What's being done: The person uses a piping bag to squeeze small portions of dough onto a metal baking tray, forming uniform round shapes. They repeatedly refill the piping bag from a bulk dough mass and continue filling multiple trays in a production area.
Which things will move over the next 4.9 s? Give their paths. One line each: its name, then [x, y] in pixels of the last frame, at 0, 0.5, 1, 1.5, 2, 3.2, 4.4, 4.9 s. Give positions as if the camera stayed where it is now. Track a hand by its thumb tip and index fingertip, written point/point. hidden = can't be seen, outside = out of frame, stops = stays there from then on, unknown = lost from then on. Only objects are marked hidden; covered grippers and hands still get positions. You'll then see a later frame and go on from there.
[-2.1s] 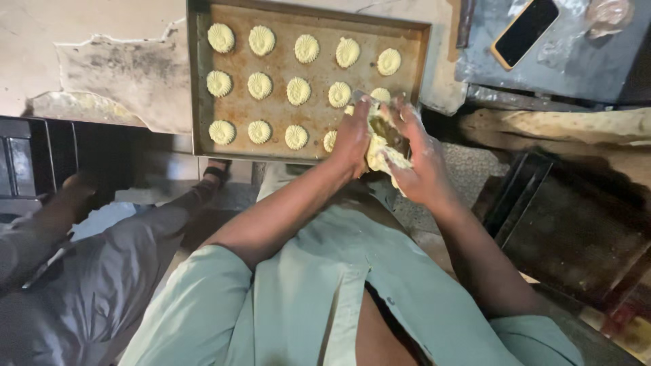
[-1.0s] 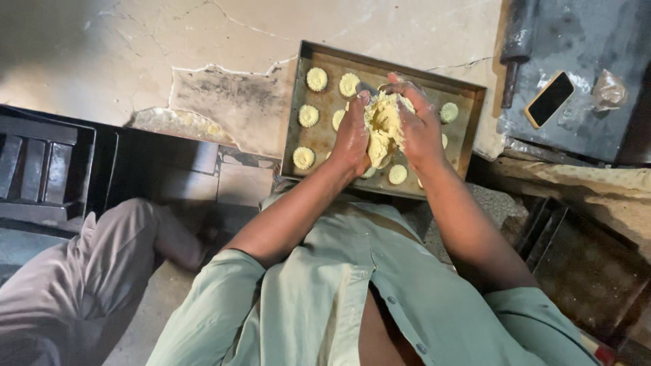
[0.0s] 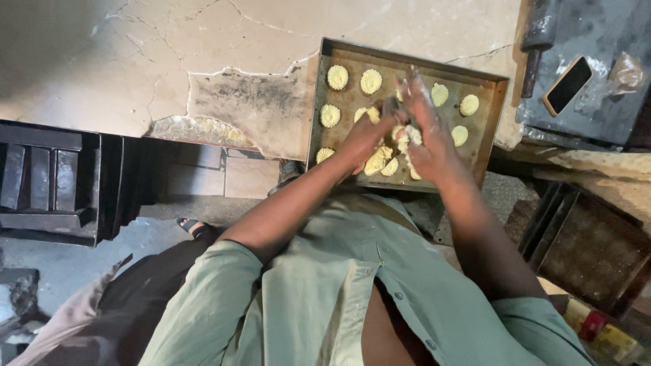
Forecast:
metal baking tray: [405, 117] [405, 117] [405, 117] [361, 125] [415, 270] hidden hidden hidden
metal piping nozzle: [391, 108] [383, 116] [417, 159] hidden hidden [428, 173] [128, 119] [128, 103]
small lump of yellow dough: [379, 157] [375, 162] [404, 190] [372, 178] [381, 182] [391, 193] [171, 149] [163, 138]
left hand: [401, 115]/[402, 107] [396, 132]/[397, 126] [419, 159]/[434, 181] [386, 154]/[394, 177] [413, 173]/[401, 198] [424, 192]/[424, 181] [131, 115]/[148, 107] [124, 98]/[153, 94]
right hand: [395, 127]/[409, 78] [454, 138]/[431, 114] [449, 172]/[448, 143] [446, 181]/[450, 183] [366, 361]/outside [412, 209]/[459, 178] outside unknown

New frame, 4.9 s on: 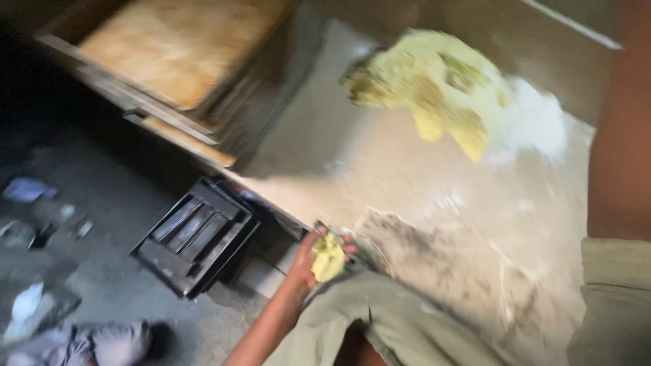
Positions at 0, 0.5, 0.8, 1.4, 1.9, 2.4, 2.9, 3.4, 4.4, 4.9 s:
metal baking tray: [370, 173] [610, 273] [489, 290] [440, 289] [461, 287] stops
metal piping nozzle: [320, 228] [356, 209] [379, 225] [430, 287] [439, 247] [430, 259] [432, 249] [421, 273] [402, 294] [445, 271]
small lump of yellow dough: [328, 257] [353, 237] [376, 255] [433, 321] [443, 272] [442, 285] [454, 276] [445, 306] [430, 327] [459, 300]
left hand: [322, 224]/[337, 228] [351, 209]/[374, 223] [374, 226]/[393, 238] [439, 299]/[434, 294] [439, 248]/[457, 257] [437, 262]/[443, 268] [434, 251]/[446, 253] [422, 273]/[433, 276] [402, 298]/[416, 298] [439, 275]/[452, 279]

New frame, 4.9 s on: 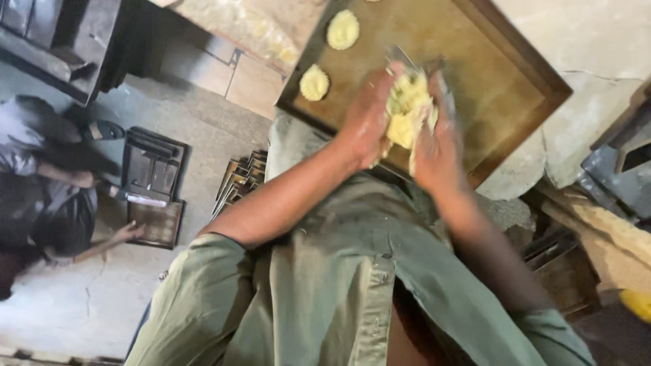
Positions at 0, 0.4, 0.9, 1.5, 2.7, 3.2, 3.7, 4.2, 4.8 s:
metal piping nozzle: [401, 59] [404, 87] [419, 56] [385, 91] [355, 126] [412, 93] [419, 107] [445, 81] [418, 114]
small lump of yellow dough: [408, 110] [401, 131] [432, 106] [401, 142] [369, 172] [413, 141] [411, 140] [439, 130] [427, 148]
left hand: [388, 67]/[410, 72] [407, 93]/[418, 101] [422, 57]/[440, 67] [390, 91]/[408, 100] [358, 130]/[376, 133] [410, 102]/[439, 115] [427, 116]/[430, 132] [451, 77]/[457, 95] [426, 114]/[437, 125]
right hand: [403, 124]/[419, 78] [420, 106]/[422, 77] [433, 54]/[440, 50] [401, 94]/[402, 85] [366, 132]/[370, 122] [416, 171]/[434, 140] [435, 134]/[438, 118] [451, 89]/[460, 81] [438, 140]/[439, 124]

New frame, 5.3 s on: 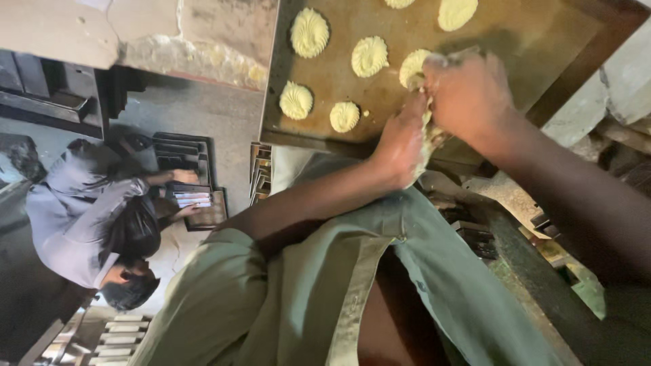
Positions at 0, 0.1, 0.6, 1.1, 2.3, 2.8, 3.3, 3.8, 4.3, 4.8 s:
metal piping nozzle: [419, 83] [424, 102] [442, 96] [445, 99] outside outside [404, 98] [485, 128] [447, 156] [479, 56]
small lump of yellow dough: [427, 137] [430, 140] [442, 133] [437, 131] outside [225, 26] [368, 139] [467, 154] [462, 171] [458, 113]
left hand: [421, 93]/[444, 95] [422, 102]/[440, 100] [448, 104]/[449, 105] [448, 103]/[458, 111] outside outside [400, 130]/[418, 75] [481, 163]/[490, 121] [476, 142]/[482, 134] [476, 79]/[477, 88]
right hand: [434, 95]/[438, 80] [442, 122]/[444, 97] [454, 200]/[486, 158] [444, 203]/[502, 169] [395, 34]/outside [380, 106]/[456, 56] [369, 143]/[446, 52] [486, 129]/[625, 75] [447, 188]/[516, 113] [527, 98]/[590, 35]

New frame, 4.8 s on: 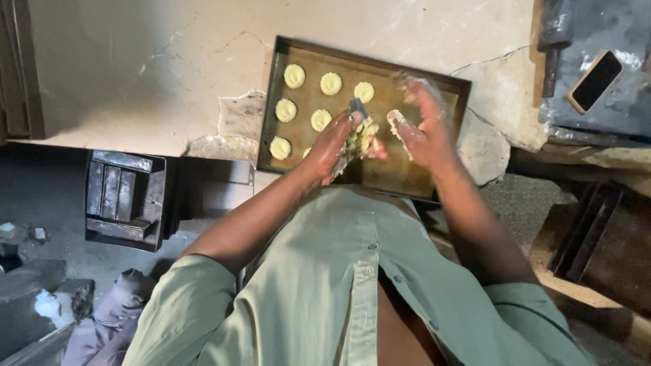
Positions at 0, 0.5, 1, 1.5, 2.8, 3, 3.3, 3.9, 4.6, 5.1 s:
metal piping nozzle: [357, 108] [395, 115] [341, 141] [351, 146] [335, 159] [340, 153] [399, 158] [382, 149] [218, 124] [262, 126]
small lump of yellow dough: [362, 138] [406, 133] [341, 165] [357, 178] [360, 183] [357, 166] [403, 185] [394, 165] [227, 153] [262, 153]
left hand: [358, 116]/[369, 126] [399, 129]/[406, 120] [342, 137]/[355, 149] [354, 145]/[368, 146] [339, 160]/[356, 158] [342, 152]/[361, 155] [395, 157]/[411, 159] [382, 148]/[391, 157] [219, 131]/[230, 134] [259, 130]/[271, 141]
right hand: [388, 119]/[394, 85] [428, 85]/[395, 96] [464, 126]/[484, 108] [361, 147]/[359, 139] [341, 157]/[341, 149] [363, 165]/[352, 145] [392, 180]/[380, 124] [391, 139]/[393, 115] [316, 159]/[346, 115] [345, 116]/[361, 83]

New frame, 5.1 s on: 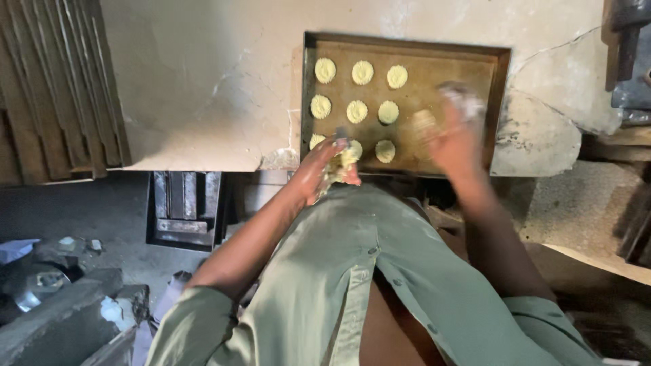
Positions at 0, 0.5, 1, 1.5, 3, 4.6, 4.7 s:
metal baking tray: [403, 106] [457, 120] [491, 145] [491, 145] [491, 145] hidden hidden
metal piping nozzle: [341, 136] [281, 117] [337, 119] [323, 150] [233, 185] [275, 197] [274, 196]
small lump of yellow dough: [342, 163] [298, 141] [356, 140] [343, 169] [258, 193] [300, 202] [300, 201]
large chunk of yellow dough: hidden hidden hidden hidden outside [225, 2] [224, 2]
left hand: [340, 141]/[348, 150] [288, 118]/[297, 127] [340, 125]/[352, 130] [326, 158]/[336, 156] [234, 182]/[249, 179] [278, 197]/[290, 192] [277, 196]/[289, 189]
right hand: [425, 120]/[443, 86] [537, 128]/[560, 134] outside outside outside unknown

